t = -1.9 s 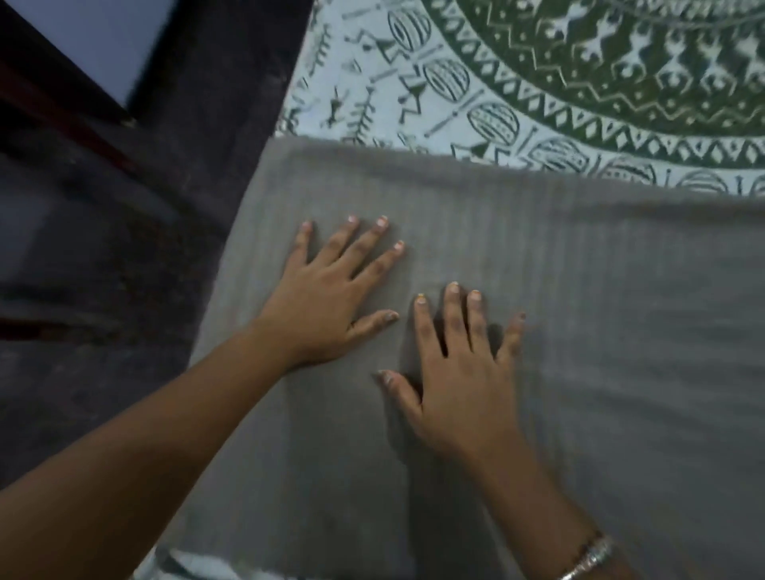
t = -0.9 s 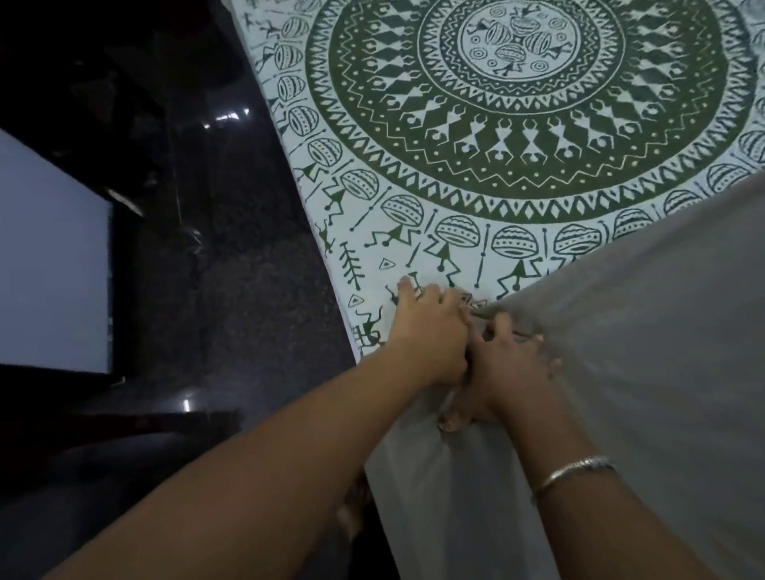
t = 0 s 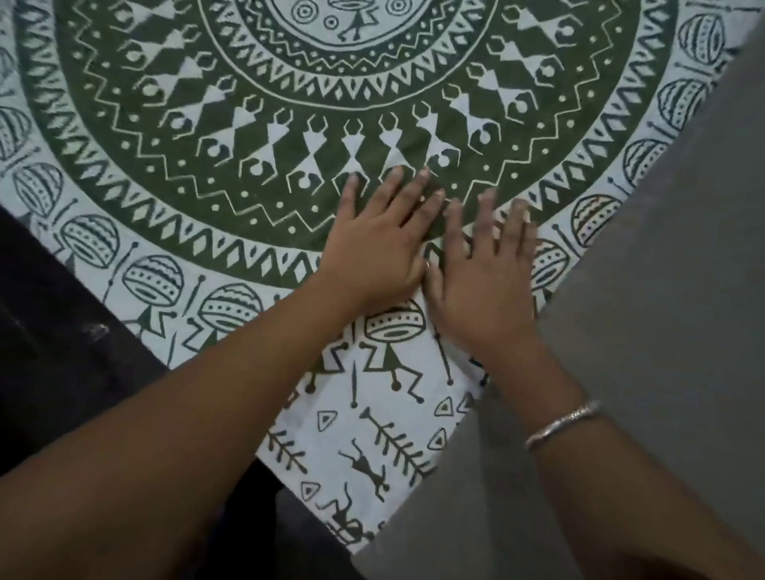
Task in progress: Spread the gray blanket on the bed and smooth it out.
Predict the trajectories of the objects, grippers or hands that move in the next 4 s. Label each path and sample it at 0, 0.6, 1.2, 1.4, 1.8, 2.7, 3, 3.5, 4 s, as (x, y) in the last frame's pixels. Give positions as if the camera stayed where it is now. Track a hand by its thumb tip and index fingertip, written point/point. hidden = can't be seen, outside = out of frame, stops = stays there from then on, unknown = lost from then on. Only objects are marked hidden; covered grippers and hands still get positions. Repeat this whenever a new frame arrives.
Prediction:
left hand: (429, 246)/(439, 186) (237, 127)/(235, 65) (94, 38)/outside (85, 35)/outside outside outside outside outside outside
right hand: (431, 257)/(463, 201) (310, 177)/(377, 144) (81, 75)/(132, 28) (90, 36)/(169, 11) outside outside outside outside outside

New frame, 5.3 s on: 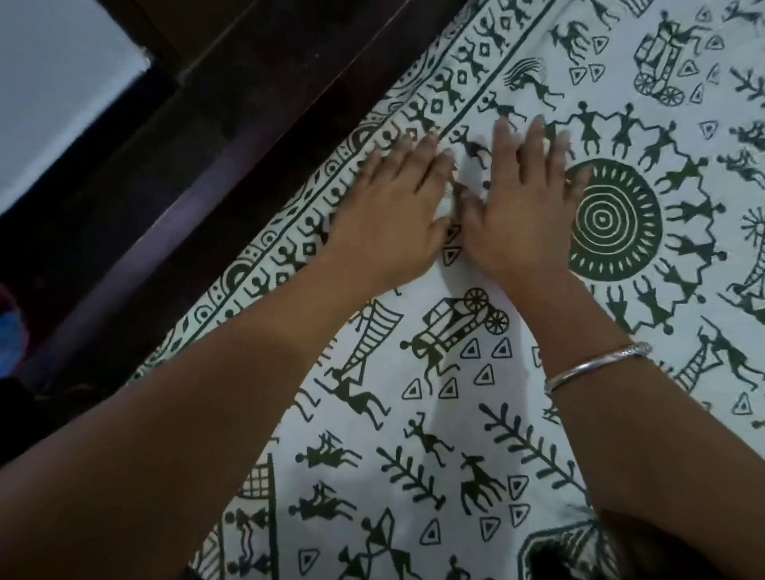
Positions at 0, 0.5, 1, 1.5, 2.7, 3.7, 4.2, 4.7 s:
left hand: (444, 206)/(443, 136) (581, 231)/(579, 157) (645, 325)/(672, 266) (685, 404)/(743, 347) outside outside outside outside
right hand: (465, 187)/(500, 125) (597, 252)/(635, 205) (659, 348)/(714, 305) (692, 418)/(751, 370) outside outside outside outside

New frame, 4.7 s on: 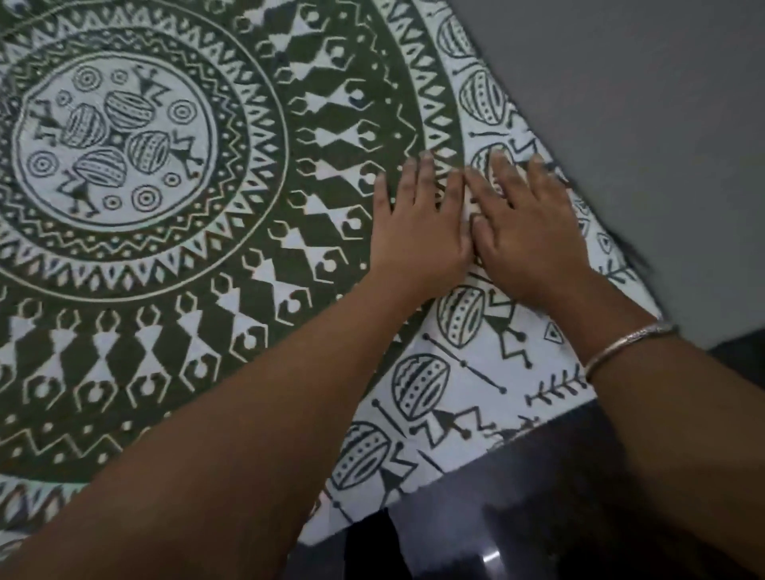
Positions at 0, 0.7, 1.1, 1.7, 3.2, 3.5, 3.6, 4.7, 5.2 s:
left hand: (468, 217)/(453, 164) (537, 278)/(501, 209) (557, 306)/(531, 236) (614, 388)/(627, 306) (179, 469)/(133, 410) (8, 518)/outside outside outside outside
right hand: (476, 212)/(473, 164) (526, 251)/(537, 198) (550, 275)/(596, 214) (635, 351)/(639, 326) (194, 427)/(224, 327) (64, 481)/(88, 377) (16, 508)/(40, 402) outside outside

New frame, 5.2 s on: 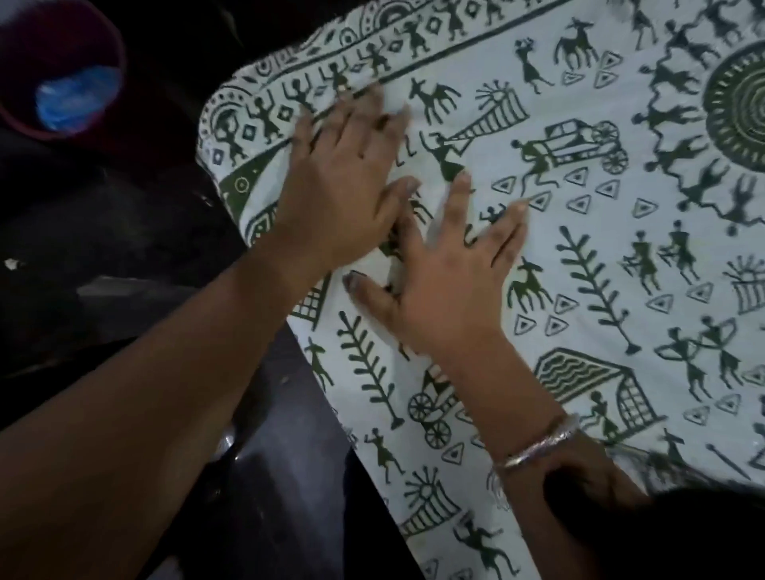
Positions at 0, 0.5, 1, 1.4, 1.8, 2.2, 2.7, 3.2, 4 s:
left hand: (409, 178)/(396, 112) (294, 142)/(266, 86) (281, 124)/(264, 86) (288, 139)/(255, 78) (367, 201)/(373, 109) (741, 160)/outside unknown
right hand: (350, 268)/(407, 185) (283, 198)/(299, 83) (263, 202)/(267, 75) (289, 185)/(267, 66) (371, 231)/(384, 117) (671, 145)/outside unknown

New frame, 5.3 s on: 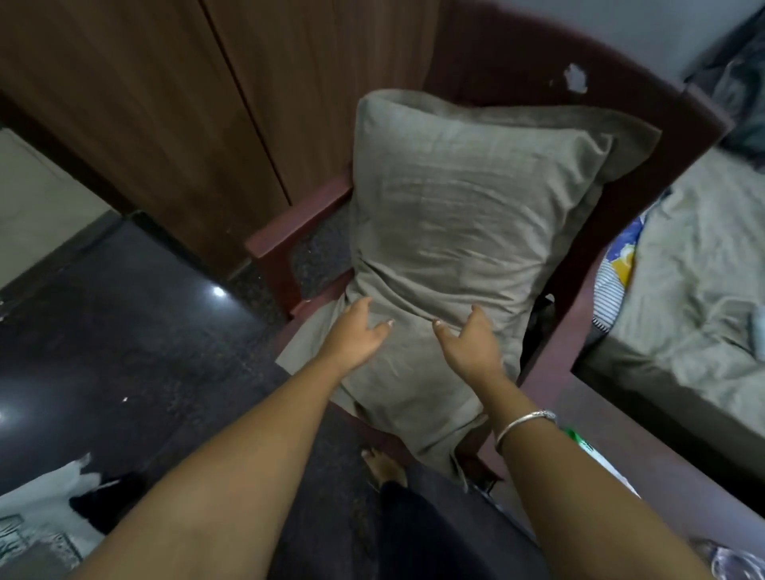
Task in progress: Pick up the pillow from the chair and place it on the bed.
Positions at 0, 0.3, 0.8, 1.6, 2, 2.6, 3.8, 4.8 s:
gray pillow: (448, 257) (449, 256) (446, 260) (210, 486) outside hidden hidden outside
left hand: (391, 320)/(367, 295) (391, 307)/(363, 290) (375, 322)/(371, 325) outside unknown
right hand: (435, 318)/(476, 306) (436, 316)/(474, 308) (457, 324)/(472, 326) outside unknown

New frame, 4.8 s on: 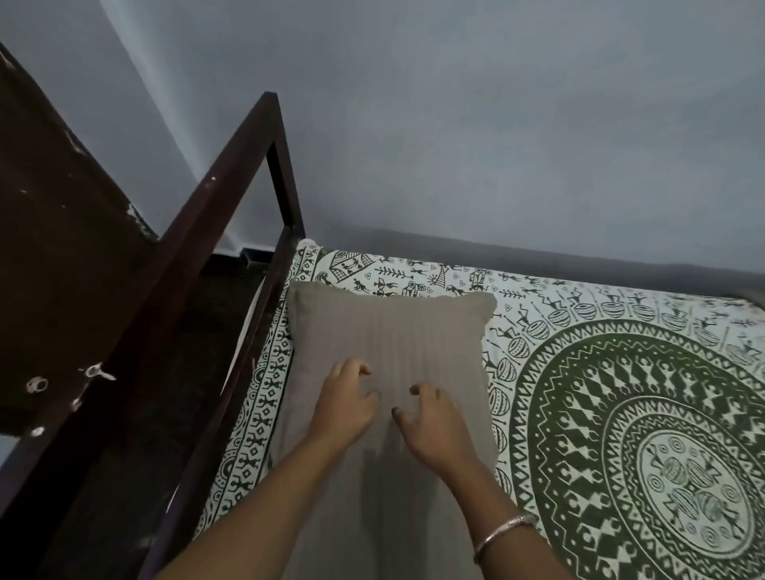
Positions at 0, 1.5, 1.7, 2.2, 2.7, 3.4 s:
gray pillow: (388, 431) (369, 420) stops
left hand: (372, 390)/(368, 374) (347, 316)/(350, 290) (359, 324)/(360, 303) (349, 361)/(336, 331) (362, 466)/(358, 419) outside/(322, 530)
right hand: (396, 405)/(413, 388) (366, 326)/(390, 296) (365, 332)/(368, 307) (394, 358)/(422, 335) (371, 464)/(385, 416) outside/(383, 525)

